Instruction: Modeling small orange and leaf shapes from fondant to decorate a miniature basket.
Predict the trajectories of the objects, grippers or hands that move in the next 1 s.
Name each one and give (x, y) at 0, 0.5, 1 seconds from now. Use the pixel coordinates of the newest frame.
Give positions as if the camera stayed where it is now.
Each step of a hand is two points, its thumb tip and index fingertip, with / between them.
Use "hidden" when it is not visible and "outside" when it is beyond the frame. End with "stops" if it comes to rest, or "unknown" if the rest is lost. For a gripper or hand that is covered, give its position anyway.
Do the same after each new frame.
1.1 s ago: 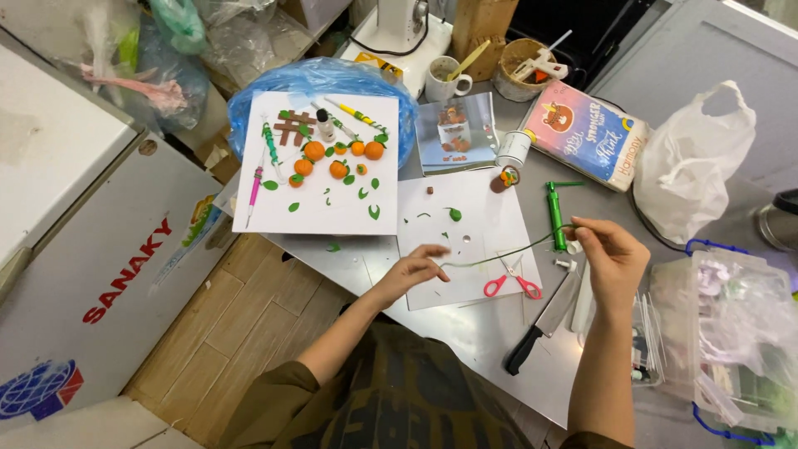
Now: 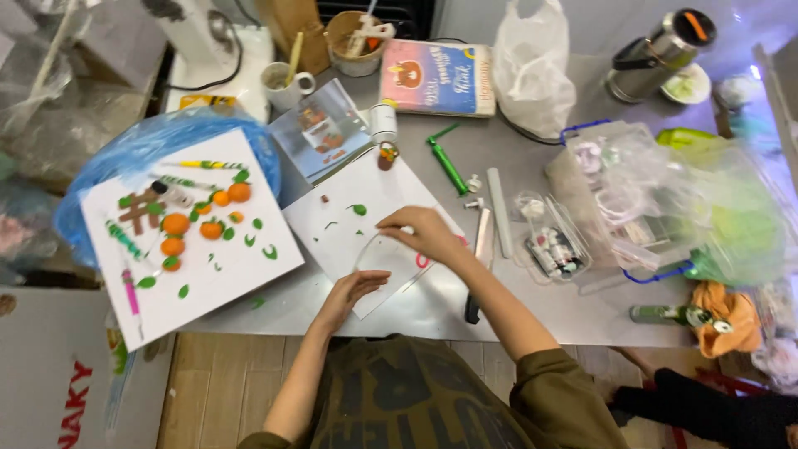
left hand: (362, 271)/(386, 279) (343, 256)/(358, 261) (343, 244)/(357, 247)
right hand: (383, 235)/(379, 227) (558, 223)/(555, 222) (631, 208)/(614, 191)

